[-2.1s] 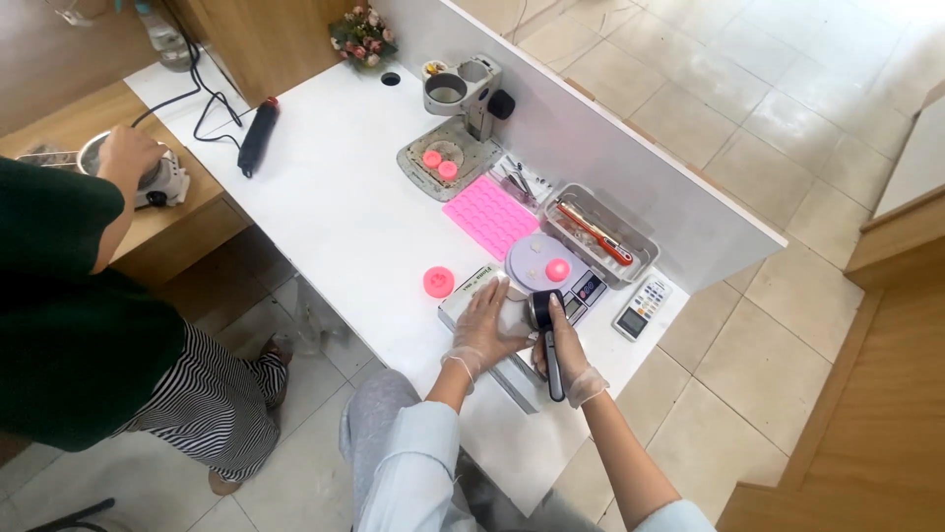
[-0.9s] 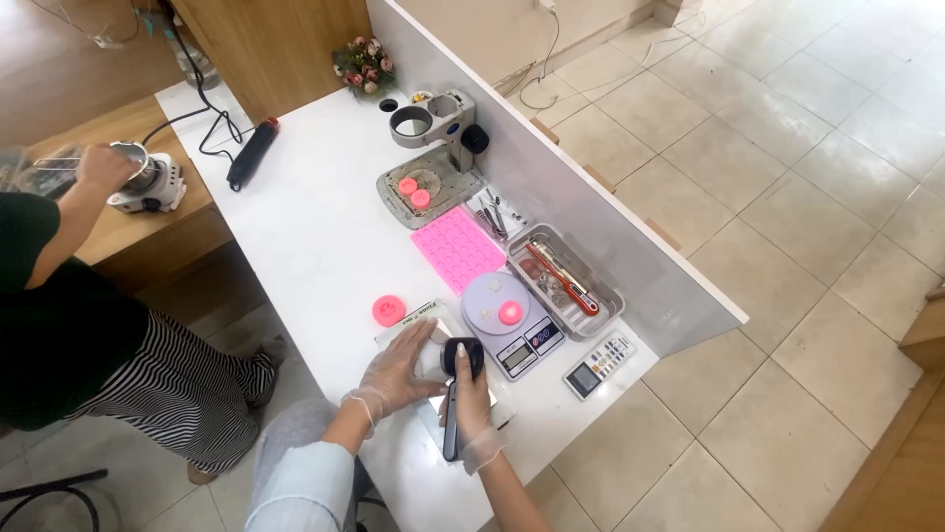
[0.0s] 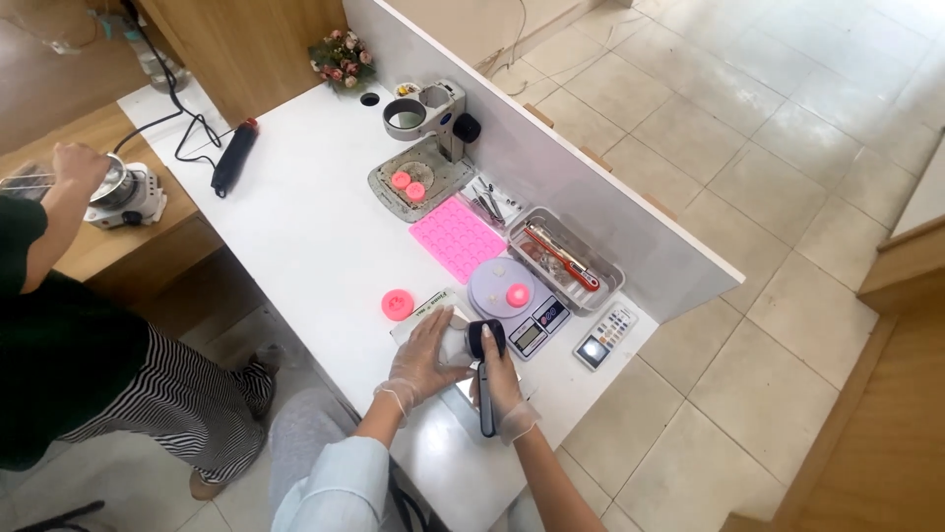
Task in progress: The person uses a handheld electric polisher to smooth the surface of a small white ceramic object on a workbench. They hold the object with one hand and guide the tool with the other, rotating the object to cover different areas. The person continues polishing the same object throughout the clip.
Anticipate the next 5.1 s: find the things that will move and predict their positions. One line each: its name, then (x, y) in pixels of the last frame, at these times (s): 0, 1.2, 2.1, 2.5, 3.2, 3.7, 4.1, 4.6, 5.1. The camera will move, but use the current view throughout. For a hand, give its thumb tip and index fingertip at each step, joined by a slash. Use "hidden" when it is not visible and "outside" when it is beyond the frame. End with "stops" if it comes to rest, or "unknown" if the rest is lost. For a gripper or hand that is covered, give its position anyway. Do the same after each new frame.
left hand: (470, 379)/(449, 307) (462, 382)/(441, 313) (462, 385)/(433, 323) stops
right hand: (492, 329)/(479, 340) (490, 338)/(468, 380) (489, 342)/(473, 391) (489, 341)/(471, 386) (488, 342)/(467, 370) stops

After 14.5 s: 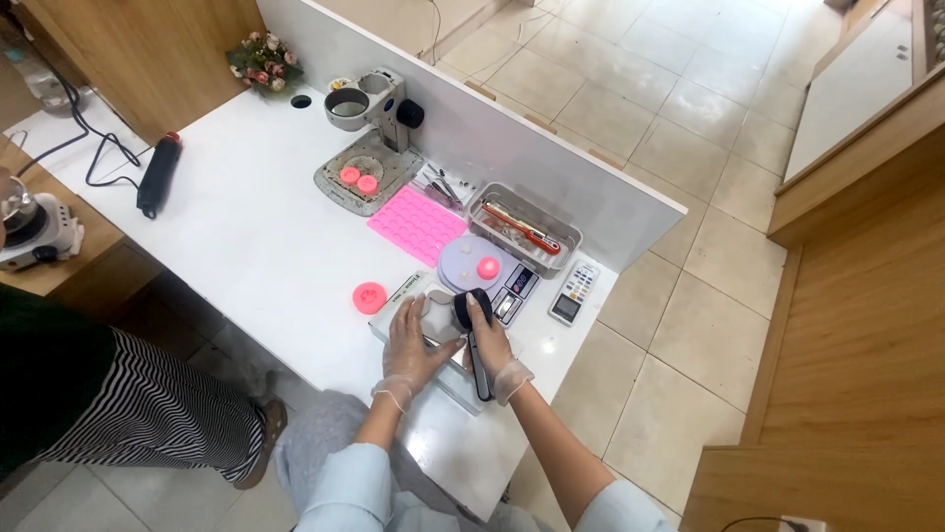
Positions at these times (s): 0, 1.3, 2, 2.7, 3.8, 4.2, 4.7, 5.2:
left hand: (459, 347)/(418, 298) (462, 352)/(422, 301) (463, 352)/(421, 300) (465, 352)/(425, 300) (466, 356)/(453, 318) stops
right hand: (473, 298)/(458, 326) (479, 301)/(464, 333) (481, 300)/(473, 348) (475, 302)/(466, 333) stops

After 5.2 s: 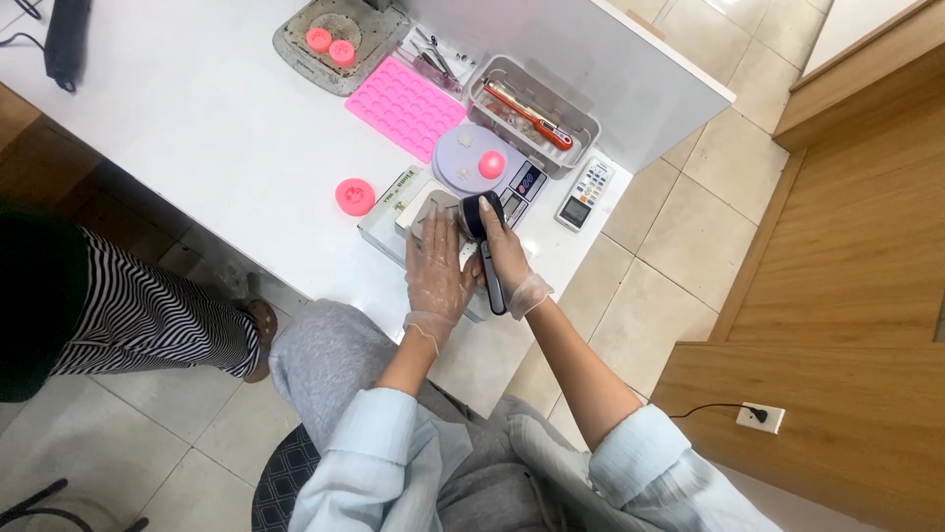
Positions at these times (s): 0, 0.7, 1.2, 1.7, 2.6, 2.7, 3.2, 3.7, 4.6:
small white ceramic object: (440, 217) (441, 215) (445, 218) (446, 226) (451, 242) stops
left hand: (475, 261)/(451, 215) (477, 255)/(451, 212) (478, 256)/(438, 205) (462, 251)/(423, 199) (476, 266)/(419, 207) (475, 266)/(420, 207) (472, 267)/(417, 209) (473, 269)/(419, 209) (471, 271)/(426, 210)
right hand: (488, 201)/(467, 239) (490, 199)/(467, 233) (488, 202)/(470, 235) (497, 209)/(477, 251) (500, 203)/(484, 254) (499, 202)/(482, 252) (488, 207)/(471, 252) (485, 212)/(477, 258) (488, 208)/(482, 258)

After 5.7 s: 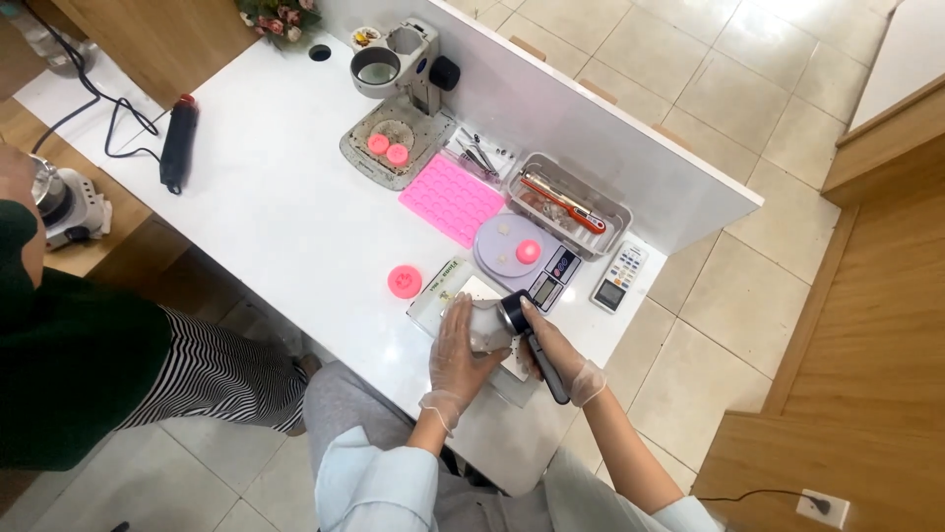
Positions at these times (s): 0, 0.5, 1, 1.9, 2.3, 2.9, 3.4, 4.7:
right hand: (528, 300)/(525, 349) (529, 301)/(529, 353) (530, 298)/(518, 332) (529, 303)/(526, 354) (530, 305)/(526, 355) (526, 311)/(516, 345) (514, 313)/(509, 340) (514, 315)/(510, 337)

